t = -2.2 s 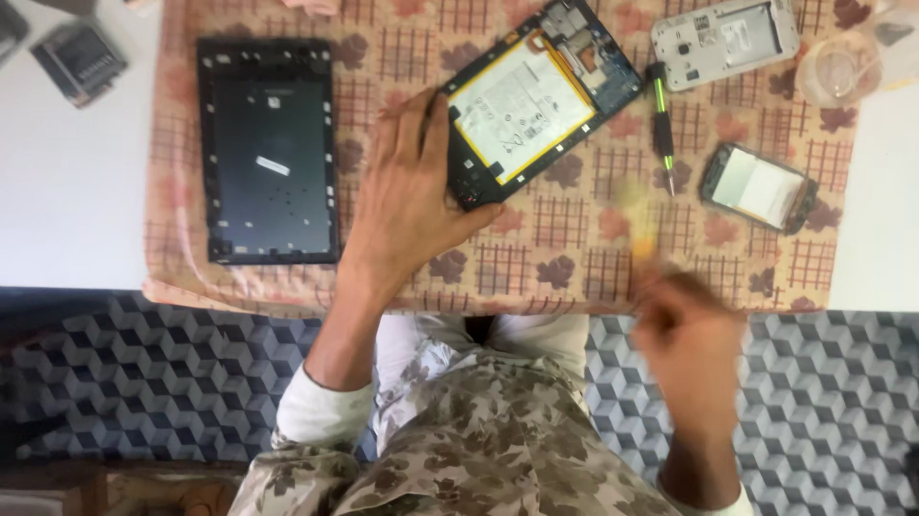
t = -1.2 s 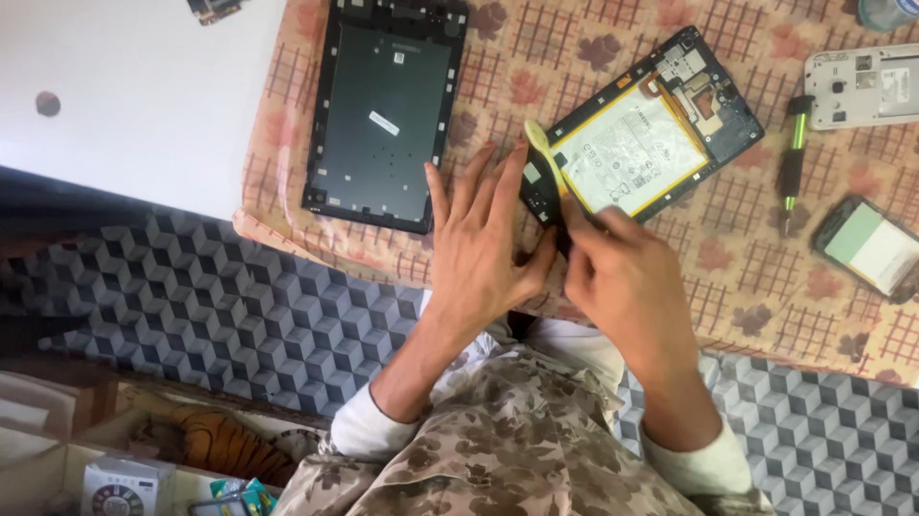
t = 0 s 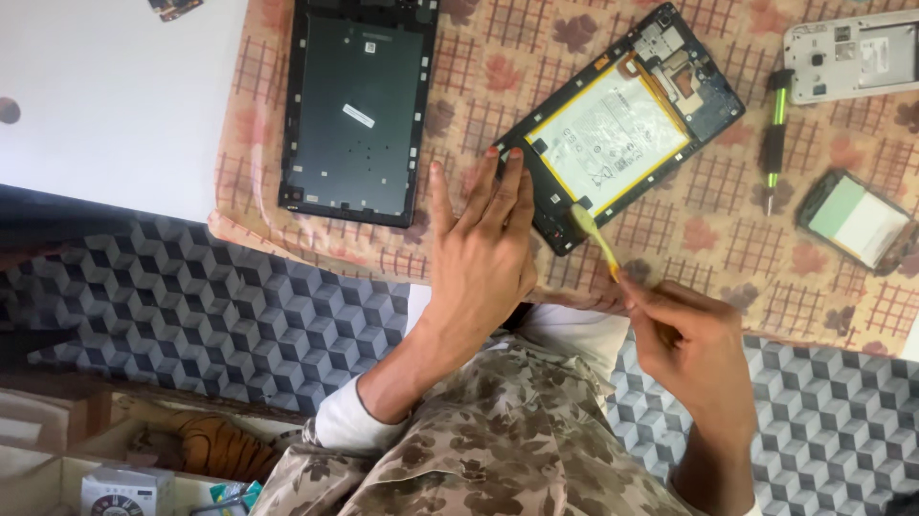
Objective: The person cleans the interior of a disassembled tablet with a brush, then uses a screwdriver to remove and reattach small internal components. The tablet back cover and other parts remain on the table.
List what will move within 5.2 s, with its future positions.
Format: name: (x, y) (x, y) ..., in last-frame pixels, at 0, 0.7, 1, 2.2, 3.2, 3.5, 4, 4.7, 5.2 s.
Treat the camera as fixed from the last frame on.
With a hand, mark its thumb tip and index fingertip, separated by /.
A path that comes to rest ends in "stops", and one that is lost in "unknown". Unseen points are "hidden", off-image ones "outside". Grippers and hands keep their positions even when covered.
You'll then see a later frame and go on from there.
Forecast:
yellow toothbrush: (616, 269) (634, 310) (874, 174) hidden hidden (753, 191) stops
green and black screwdriver: (775, 135) (775, 135) (775, 135) (468, 160) (479, 155) (588, 183) (625, 229) (618, 225) (606, 227)
opened tablet with exposed battery: (615, 129) (617, 143) (627, 137) (575, 155) stops
left hand: (522, 232)/(519, 177) (547, 227)/(505, 147) (573, 234)/(511, 158) (336, 208)/(289, 212) (342, 227)/(300, 216) (343, 224)/(297, 212) (480, 210)/(483, 158) (486, 239)/(490, 145) (486, 237)/(492, 146)
right hand: (639, 313)/(627, 277) (658, 337)/(614, 308) (832, 221)/(864, 190) (449, 163)/(494, 159) (462, 152)/(506, 149) (578, 180)/(634, 169) (620, 223)/(675, 222) (610, 223)/(667, 218) (597, 215)/(646, 216)

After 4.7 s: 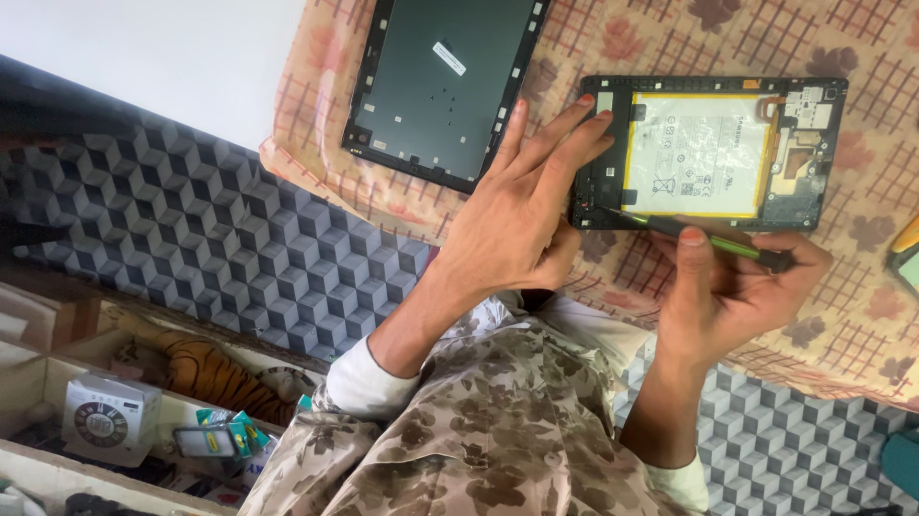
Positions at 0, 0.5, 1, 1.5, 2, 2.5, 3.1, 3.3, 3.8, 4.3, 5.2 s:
green and black screwdriver: (701, 236) (689, 237) (711, 241) (712, 245) (709, 241) (706, 245) (716, 256) (709, 257) (709, 253) (693, 238) (700, 252)
left hand: (555, 226)/(592, 124) (555, 224)/(594, 124) (558, 225)/(596, 125) (569, 218)/(603, 130) (584, 228)/(618, 128) (594, 223)/(619, 119) (593, 222)/(629, 125) (591, 214)/(629, 125) (579, 209)/(628, 125) (569, 206)/(627, 127) (600, 242)/(633, 142)
right hand: (695, 233)/(760, 240) (684, 222)/(741, 235) (715, 225)/(769, 234) (712, 234)/(765, 239) (710, 228)/(759, 238) (705, 232)/(750, 240) (710, 244)/(764, 253) (702, 243)/(752, 255) (703, 239)/(750, 250) (683, 227)/(736, 240) (695, 244)/(748, 249)

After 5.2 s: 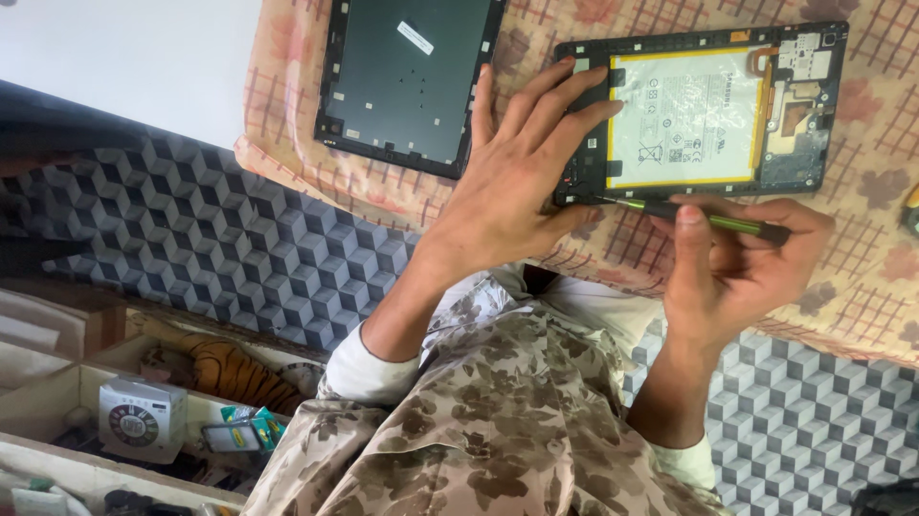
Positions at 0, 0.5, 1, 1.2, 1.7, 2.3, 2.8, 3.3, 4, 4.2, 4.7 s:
green and black screwdriver: (698, 216) (701, 217) (703, 218) (705, 221) (713, 221) (731, 210) (708, 214) (712, 212) (673, 192) (721, 198) (721, 194)
left hand: (591, 214)/(613, 103) (595, 218)/(606, 188) (595, 179)/(617, 126) (603, 188)/(610, 105) (589, 194)/(616, 106) (589, 188)/(615, 113) (574, 174)/(610, 109) (594, 215)/(614, 165) (585, 220)/(607, 177) stops
right hand: (693, 209)/(753, 210) (697, 207)/(752, 216) (698, 209)/(754, 220) (697, 207)/(755, 218) (708, 215)/(777, 217) (720, 201)/(809, 213) (696, 207)/(769, 215) (700, 191)/(773, 201) (675, 192)/(778, 171) (710, 194)/(831, 190) (711, 186)/(830, 172)

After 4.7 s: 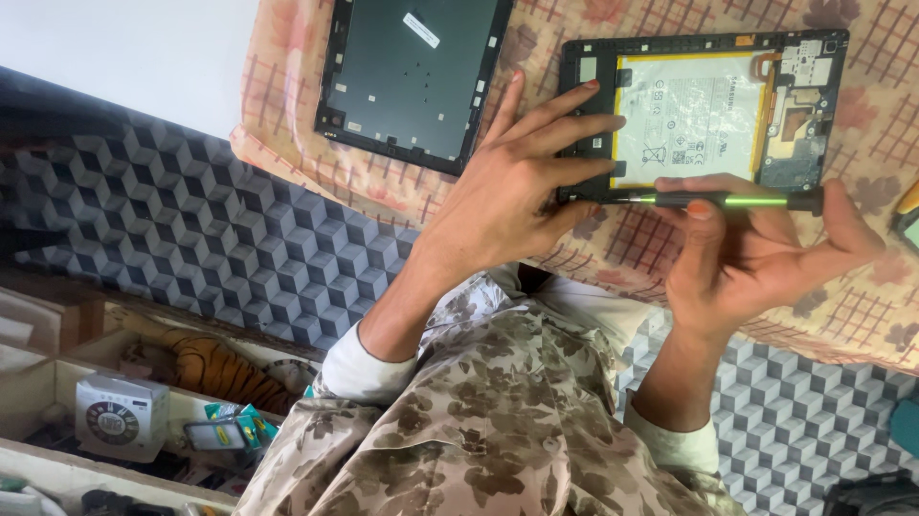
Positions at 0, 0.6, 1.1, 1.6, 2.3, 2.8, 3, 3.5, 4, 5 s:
green and black screwdriver: (718, 199) (698, 220) (725, 177) (710, 175) (703, 175) (702, 177) (700, 174) (702, 174) (708, 174) (697, 193)
left hand: (584, 214)/(606, 176) (589, 219)/(605, 178) (580, 220)/(610, 179) (580, 219)/(605, 180) (578, 222)/(603, 180) (535, 200)/(568, 166) (544, 199)/(575, 167) (575, 212)/(598, 183) (588, 198)/(608, 161) (573, 192)/(621, 146)
right hand: (708, 191)/(824, 181) (684, 210)/(785, 222) (708, 170)/(815, 172) (701, 164)/(807, 161) (690, 167)/(799, 153) (691, 171)/(796, 160) (689, 167)/(792, 158) (692, 165)/(784, 162) (694, 165)/(789, 164) (686, 178)/(793, 182)

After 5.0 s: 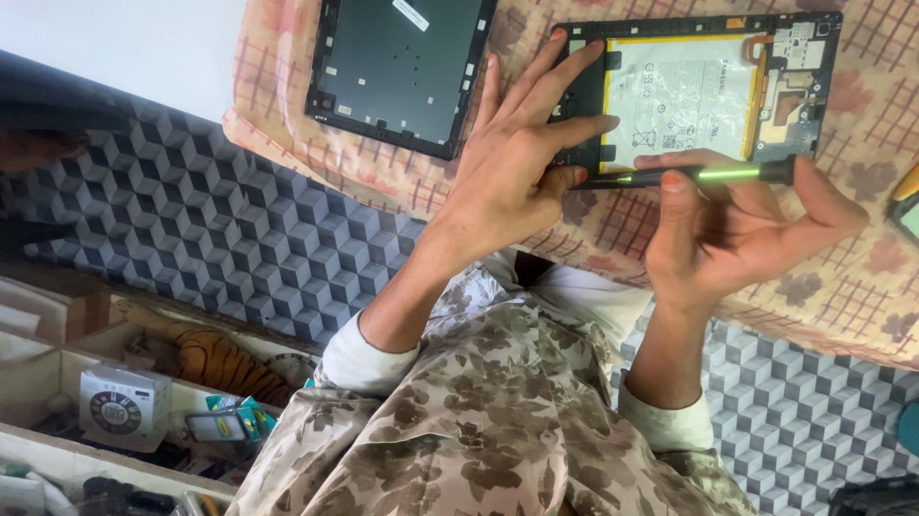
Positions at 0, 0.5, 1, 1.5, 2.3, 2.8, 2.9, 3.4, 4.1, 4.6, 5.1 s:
green and black screwdriver: (689, 175) (679, 190) (650, 190) (641, 190) (650, 179) (571, 231) (549, 248) (636, 171) (643, 162) stops
opened tablet with exposed battery: (689, 100) (678, 100) (678, 100) (678, 100) (678, 100) (678, 100) (678, 100) (677, 97) (682, 92) (673, 95) (671, 91)
left hand: (566, 177)/(614, 130) (508, 151)/(526, 120) (316, 156)/(290, 129) (320, 159)/(305, 134) (396, 125)/(420, 109) (343, 212)/(479, 184) (375, 199)/(509, 174) (530, 130)/(599, 91) (521, 92)/(596, 103) (519, 88)/(589, 93) (509, 86)/(585, 92)
right hand: (678, 161)/(785, 162) (679, 184)/(790, 199) (636, 184)/(713, 193) (632, 183)/(712, 185) (624, 184)/(709, 163) (563, 263)/(563, 186) (545, 278)/(553, 201) (628, 184)/(651, 167) (619, 179)/(730, 127) (608, 170)/(694, 132) (616, 189)/(699, 158)

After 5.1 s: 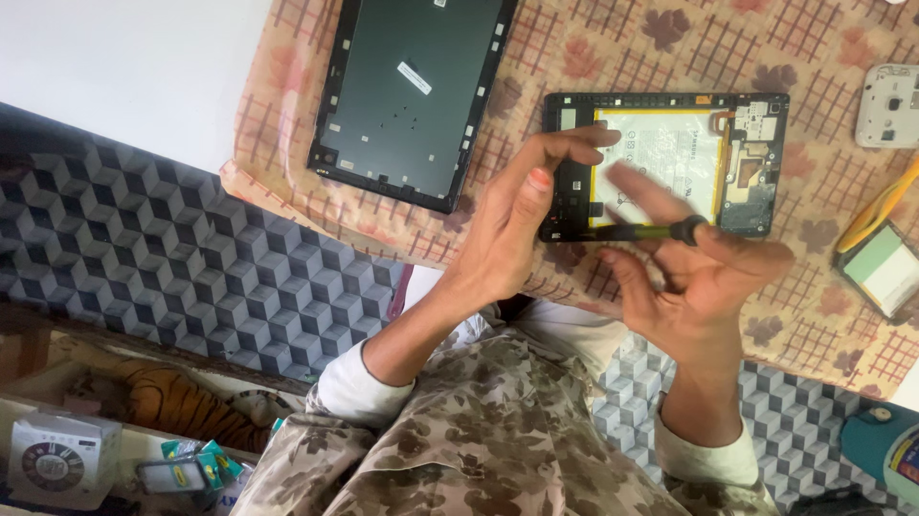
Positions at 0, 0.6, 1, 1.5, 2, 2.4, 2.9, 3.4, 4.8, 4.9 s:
green and black screwdriver: (635, 232) (627, 227) (612, 214) (630, 221) (670, 226) (615, 221) (589, 234) (505, 268) (633, 227) (624, 232)
left hand: (532, 179)/(590, 170) (527, 174)/(584, 162) (525, 186)/(580, 159) (323, 344)/(324, 245) (375, 381)/(354, 257) (452, 330)/(444, 202) (502, 271)/(492, 180) (433, 287)/(450, 184) (589, 462)/(607, 446) (619, 437)/(636, 417)
right hand: (615, 252)/(694, 236) (604, 247)/(640, 212) (586, 235)/(645, 180) (620, 246)/(658, 210) (631, 257)/(651, 210) (588, 245)/(615, 212) (609, 255)/(602, 220) (474, 296)/(489, 277) (597, 233)/(675, 198) (593, 239)/(619, 220)

